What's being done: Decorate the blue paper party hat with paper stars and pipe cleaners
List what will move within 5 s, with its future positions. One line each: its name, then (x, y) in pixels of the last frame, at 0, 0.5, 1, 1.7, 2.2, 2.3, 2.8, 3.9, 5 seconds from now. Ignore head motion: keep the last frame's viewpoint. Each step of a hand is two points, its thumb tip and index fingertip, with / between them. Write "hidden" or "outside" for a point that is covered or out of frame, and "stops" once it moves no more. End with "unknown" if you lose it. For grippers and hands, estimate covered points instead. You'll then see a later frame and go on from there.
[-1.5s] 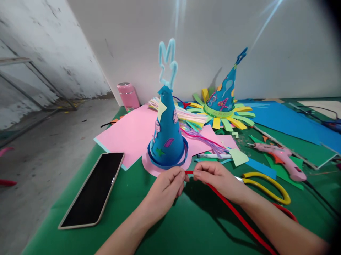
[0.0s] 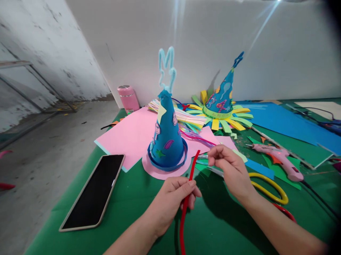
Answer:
red pipe cleaner: (185, 207) (184, 207) (167, 223) (190, 209) (191, 203) (190, 202) (188, 199) (212, 203) (185, 211)
left hand: (196, 180)/(201, 198) (195, 181)/(201, 202) (193, 178)/(200, 189) (187, 171)/(194, 181) (188, 172)/(192, 183) (189, 173)/(193, 183) (188, 172)/(192, 182) (185, 174)/(187, 184) (181, 176)/(184, 182)
right hand: (213, 160)/(208, 157) (207, 162)/(198, 153) (199, 178)/(198, 185) (183, 163)/(188, 172) (184, 160)/(189, 170) (184, 160)/(190, 170) (185, 161)/(189, 170) (186, 166)/(186, 172) (184, 174)/(189, 182)

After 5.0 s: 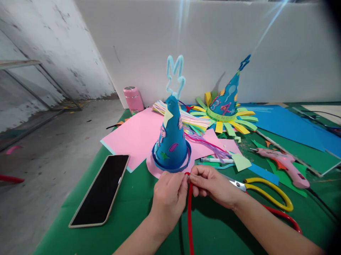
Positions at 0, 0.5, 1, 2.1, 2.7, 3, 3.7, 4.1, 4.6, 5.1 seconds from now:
red pipe cleaner: (190, 214) (193, 212) (193, 215) (201, 210) (193, 215) (188, 214) (189, 213) (191, 212) (191, 215) (188, 206)
left hand: (185, 179)/(188, 185) (190, 179)/(193, 185) (192, 184)/(201, 186) (180, 173)/(176, 184) (191, 181)/(190, 195) (186, 179)/(187, 193) (188, 172)/(188, 187) (191, 176)/(187, 188) (191, 175)/(187, 184) (179, 167)/(178, 177)
right hand: (189, 177)/(194, 185) (199, 165)/(197, 160) (192, 177)/(193, 169) (195, 168)/(203, 179) (191, 174)/(197, 184) (189, 173)/(195, 184) (190, 171)/(194, 182) (190, 175)/(196, 184) (188, 182)/(195, 189) (182, 182)/(182, 189)

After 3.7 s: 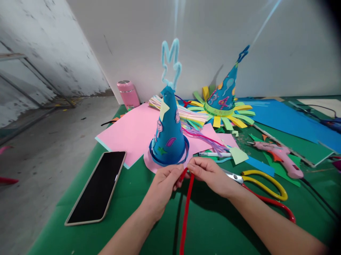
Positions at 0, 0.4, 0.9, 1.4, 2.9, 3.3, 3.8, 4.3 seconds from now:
red pipe cleaner: (187, 207) (189, 206) (189, 208) (186, 199) (180, 179) (179, 184) (183, 194) (191, 191)
left hand: (185, 166)/(186, 181) (188, 170)/(185, 182) (188, 169)/(185, 178) (177, 162)/(176, 171) (178, 162)/(180, 172) (179, 165)/(177, 174) (185, 170)/(183, 182) (174, 162)/(182, 175)
right hand: (187, 165)/(192, 176) (188, 169)/(193, 177) (185, 176)/(193, 183) (180, 176)/(180, 183) (184, 185)/(190, 194) (186, 193)/(189, 198) (189, 188)/(190, 186) (191, 172)/(193, 179)

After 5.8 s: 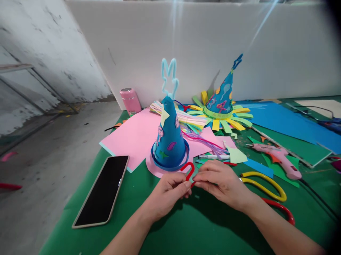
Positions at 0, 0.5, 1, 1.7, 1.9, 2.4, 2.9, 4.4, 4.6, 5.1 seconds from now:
red pipe cleaner: (193, 184) (195, 183) (194, 182) (194, 181) (195, 182) (205, 188) (207, 191) (190, 174) (201, 173) (202, 174)
left hand: (193, 183)/(192, 198) (195, 183)/(194, 197) (191, 177)/(191, 190) (187, 171)/(190, 187) (192, 176)/(189, 190) (198, 184)/(193, 199) (199, 184)/(196, 201) (189, 173)/(187, 184) (189, 173)/(186, 186) (190, 174)/(186, 187)
right hand: (198, 185)/(194, 185) (200, 183)/(196, 181) (201, 183)/(195, 181) (202, 181)/(196, 180) (203, 180)/(197, 177) (192, 167)/(194, 175) (192, 168)/(194, 176) (197, 172)/(191, 172) (213, 160)/(221, 172) (259, 149)/(258, 143)

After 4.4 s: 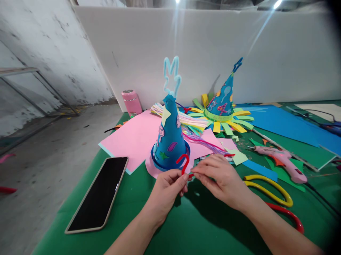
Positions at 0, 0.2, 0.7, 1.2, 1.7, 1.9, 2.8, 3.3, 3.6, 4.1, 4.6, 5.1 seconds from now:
red pipe cleaner: (191, 175) (202, 174) (204, 175) (202, 171) (203, 174) (204, 175) (191, 177) (202, 189) (208, 198) stops
left hand: (191, 174)/(188, 186) (190, 174)/(187, 188) (192, 175)/(187, 189) (188, 173)/(186, 187) (190, 175)/(187, 189) (191, 176)/(188, 191) (190, 175)/(188, 188) (198, 189)/(193, 204) (204, 197)/(201, 209) (200, 191)/(199, 204) (201, 192)/(201, 204) (201, 189)/(198, 204)
right hand: (199, 174)/(193, 173) (215, 160)/(224, 173) (263, 150)/(261, 144) (271, 157)/(274, 146) (267, 159)/(263, 153) (270, 160)/(266, 154) (195, 177)/(190, 178) (194, 172)/(196, 181) (195, 174)/(192, 178) (197, 172)/(193, 179) (195, 176)/(195, 192) (196, 174)/(190, 185)

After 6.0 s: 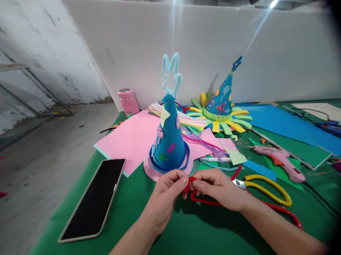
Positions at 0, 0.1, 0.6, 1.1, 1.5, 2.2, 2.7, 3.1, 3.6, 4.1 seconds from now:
red pipe cleaner: (206, 202) (206, 202) (207, 207) (203, 208) (202, 203) (195, 195) (194, 199) (195, 203) (198, 196) (201, 195)
left hand: (190, 178)/(188, 187) (191, 180)/(189, 187) (187, 176)/(182, 186) (186, 173)/(183, 182) (185, 173)/(185, 181) (180, 169)/(180, 181) (173, 166)/(177, 174) (180, 176)/(182, 183) (182, 172)/(181, 173) (193, 181)/(189, 189)
right hand: (193, 184)/(193, 196) (193, 184)/(194, 197) (192, 189)/(192, 200) (189, 187)/(187, 199) (190, 180)/(186, 189) (186, 174)/(183, 182) (183, 174)/(181, 183) (183, 178)/(182, 189) (187, 170)/(185, 179) (192, 168)/(188, 179)

